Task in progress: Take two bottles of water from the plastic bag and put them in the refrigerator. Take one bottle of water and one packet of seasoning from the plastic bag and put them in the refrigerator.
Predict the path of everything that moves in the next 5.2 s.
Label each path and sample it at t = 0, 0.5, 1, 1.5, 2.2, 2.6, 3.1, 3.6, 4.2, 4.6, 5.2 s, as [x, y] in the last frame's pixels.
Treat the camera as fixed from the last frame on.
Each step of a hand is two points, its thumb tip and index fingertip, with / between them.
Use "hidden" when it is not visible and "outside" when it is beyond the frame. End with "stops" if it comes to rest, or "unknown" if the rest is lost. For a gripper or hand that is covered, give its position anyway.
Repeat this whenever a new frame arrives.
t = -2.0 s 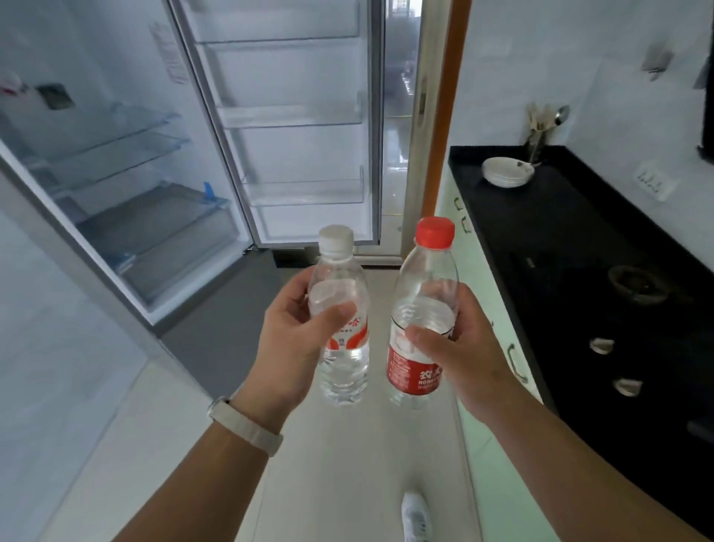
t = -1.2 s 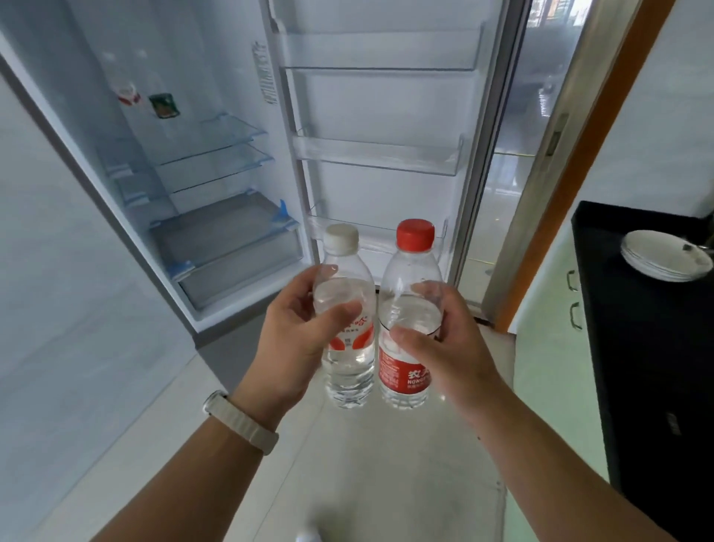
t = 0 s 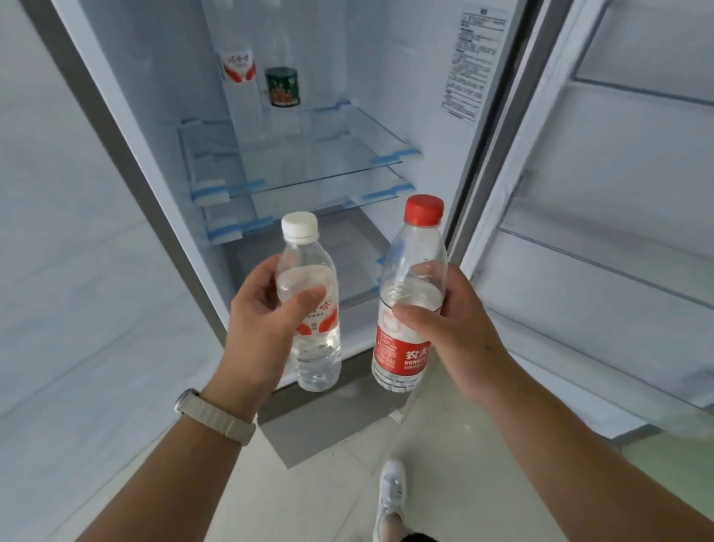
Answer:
white-capped clear water bottle: [310, 304] [298, 161] [264, 92] [262, 87] [254, 83] [254, 77] [254, 80] [254, 80] [254, 80] hidden hidden
red-capped clear water bottle: [409, 298] [351, 183] [305, 115] [300, 124] [285, 112] [282, 107] [281, 104] [281, 104] [281, 104] hidden hidden
left hand: [321, 293]/[309, 264] [304, 153]/[284, 144] [264, 79]/[251, 79] [271, 85]/[245, 73] [274, 117]/[249, 94] [273, 113]/[249, 94] [282, 158]/[254, 128] [294, 235]/[275, 215] [160, 503]/[102, 483] unknown
right hand: [395, 314]/[403, 275] [344, 168]/[356, 146] [303, 95]/[314, 75] [297, 108]/[307, 86] [287, 132]/[300, 106] [285, 124]/[297, 99] [302, 144]/[305, 119] [309, 215]/[299, 207] [200, 445]/[179, 420] unknown

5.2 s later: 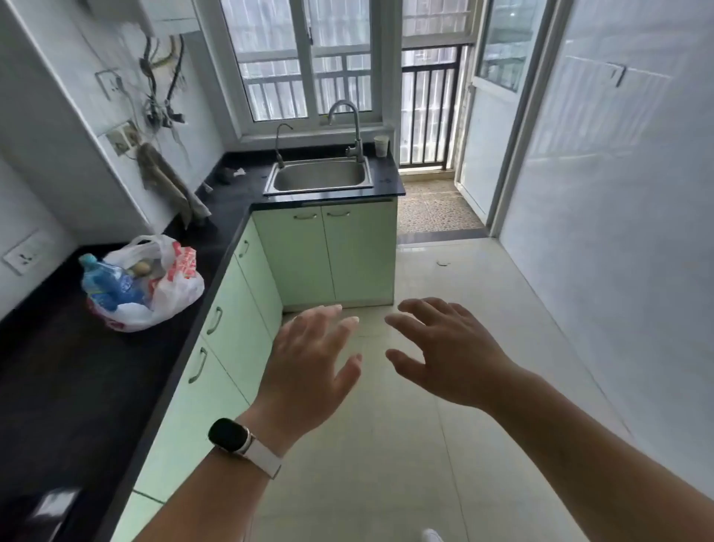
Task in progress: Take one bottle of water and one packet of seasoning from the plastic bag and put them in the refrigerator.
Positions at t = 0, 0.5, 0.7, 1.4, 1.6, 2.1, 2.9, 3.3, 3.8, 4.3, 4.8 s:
blue drink bottle: [109, 285] [109, 285] [109, 285] [109, 285] [109, 285] [109, 285] [108, 285] [112, 292] [109, 284] [84, 266] [59, 251]
red seasoning packet: hidden hidden hidden [146, 281] [146, 281] [146, 281] [146, 281] [153, 287] [151, 273] [125, 238] [106, 213]
left hand: [355, 355]/[348, 325] [295, 326]/[276, 308] [254, 327]/[236, 315] [140, 284]/[132, 280] [121, 282]/[116, 278] [112, 282]/[98, 280] [126, 278]/[86, 278] [131, 284]/[88, 289] [128, 279]/[86, 279] [106, 256]/[58, 260] [85, 242]/[34, 243]
right hand: [389, 353]/[390, 324] [334, 299]/[322, 278] [293, 302]/[279, 282] [166, 264]/[164, 251] [148, 256]/[147, 244] [143, 261]/[140, 257] [154, 290]/[140, 296] [170, 290]/[147, 297] [165, 276]/[158, 283] [138, 245]/[133, 250] [111, 226]/[107, 225]

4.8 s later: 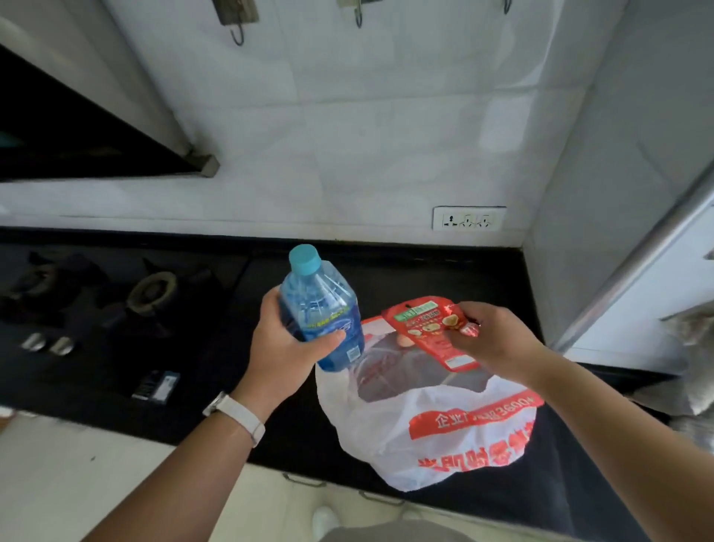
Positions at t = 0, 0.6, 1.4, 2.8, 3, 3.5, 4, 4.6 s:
blue drink bottle: [321, 311] [183, 350] outside outside outside hidden hidden hidden
red seasoning packet: [437, 332] [286, 332] outside outside outside outside hidden hidden
left hand: [339, 337]/[304, 287] [209, 368]/[153, 330] outside outside outside unknown
right hand: [446, 333]/[446, 327] [289, 321]/[295, 306] outside outside outside outside unknown

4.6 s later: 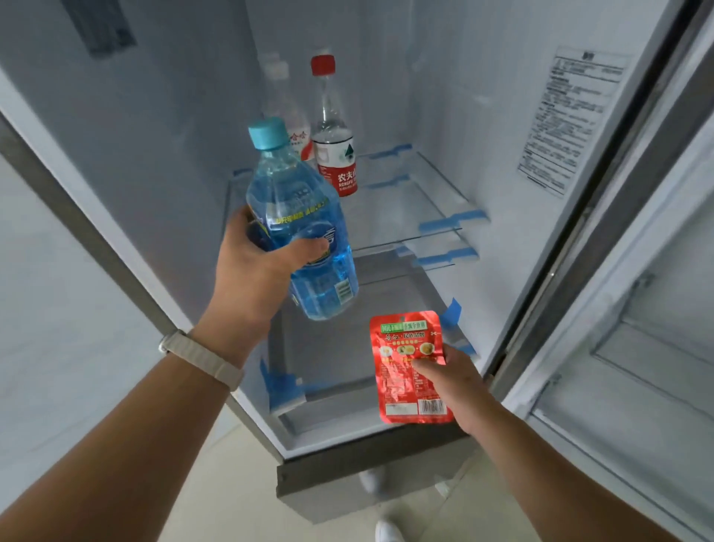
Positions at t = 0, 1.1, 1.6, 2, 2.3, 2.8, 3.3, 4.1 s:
blue drink bottle: [301, 224] [279, 171] [277, 171] [283, 166] [286, 170] [286, 170] [286, 170] hidden
red seasoning packet: [412, 368] [377, 331] [360, 317] [360, 314] [363, 312] [363, 312] [363, 312] hidden
left hand: [324, 247]/[285, 210] [309, 179]/[261, 159] [296, 209]/[256, 168] [311, 202]/[265, 161] [308, 217]/[252, 179] [290, 363]/[270, 323] outside unknown
right hand: [408, 356]/[409, 356] [380, 323]/[383, 324] [368, 297]/[377, 302] [366, 307]/[371, 303] [349, 332]/[351, 320] [317, 374]/[315, 354] outside/[228, 513] unknown

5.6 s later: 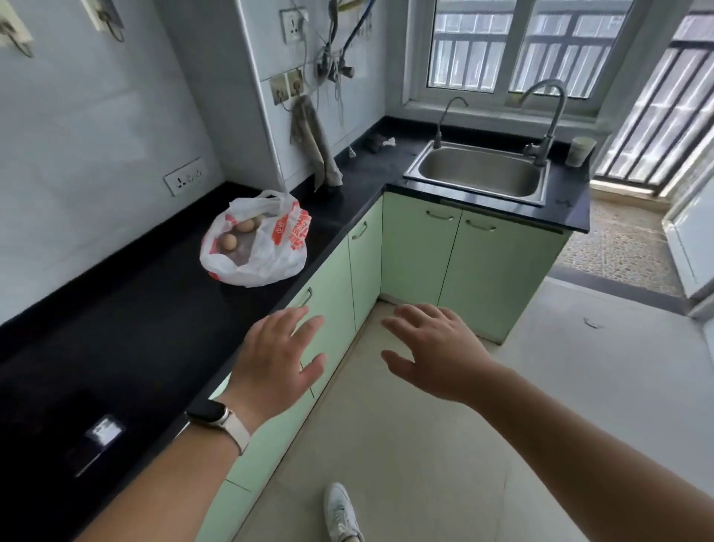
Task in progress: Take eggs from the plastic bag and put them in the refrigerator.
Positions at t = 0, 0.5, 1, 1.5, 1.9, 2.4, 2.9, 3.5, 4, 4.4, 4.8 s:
brown egg: [228, 241] [228, 241] [228, 241] [228, 241] [228, 241] [228, 240] [232, 246] [236, 242] [221, 213] [197, 218] [158, 271]
brown egg: [258, 221] [258, 221] [258, 221] [258, 221] [258, 221] [260, 219] [260, 226] [262, 226] [253, 201] [219, 199] [174, 233]
left hand: [321, 356]/[315, 325] [241, 277]/[239, 260] [231, 246]/[229, 242] [243, 229]/[239, 224] [234, 231]/[228, 226] [231, 235]/[223, 228] [238, 238]/[229, 237] [240, 235]/[233, 232] [228, 203]/[220, 201] [205, 204]/[191, 205] [165, 250]/[148, 257]
right hand: [383, 353]/[385, 324] [283, 267]/[287, 249] [260, 227]/[262, 219] [267, 195]/[264, 195] [260, 209]/[253, 209] [259, 218]/[253, 216] [262, 227]/[255, 223] [259, 227]/[258, 223] [247, 201]/[246, 197] [215, 201]/[208, 194] [175, 237]/[160, 229]

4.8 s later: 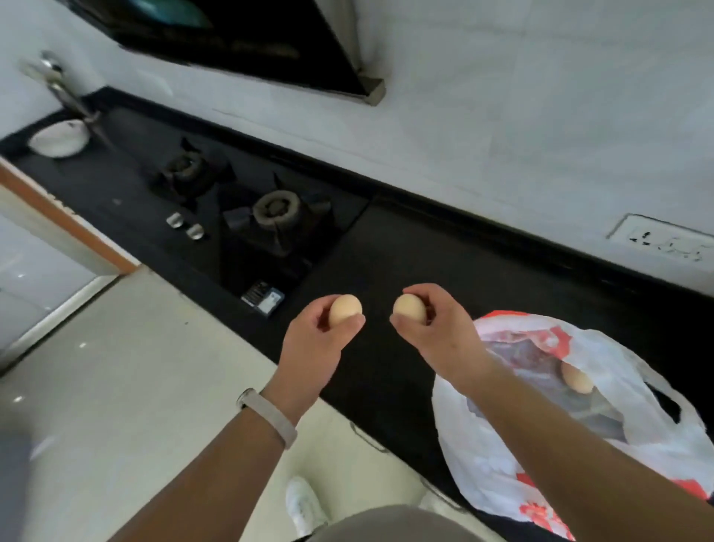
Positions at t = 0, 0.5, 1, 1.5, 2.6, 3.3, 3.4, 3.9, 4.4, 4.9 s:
brown egg: [345, 311] [78, 348] outside outside outside outside outside outside outside outside
brown egg: [409, 310] [131, 317] outside outside outside outside outside outside outside outside
left hand: [360, 313]/[348, 297] [68, 346]/[64, 336] outside outside outside outside outside outside outside outside
right hand: [392, 316]/[404, 290] [113, 328]/[120, 304] outside outside outside outside outside outside outside outside

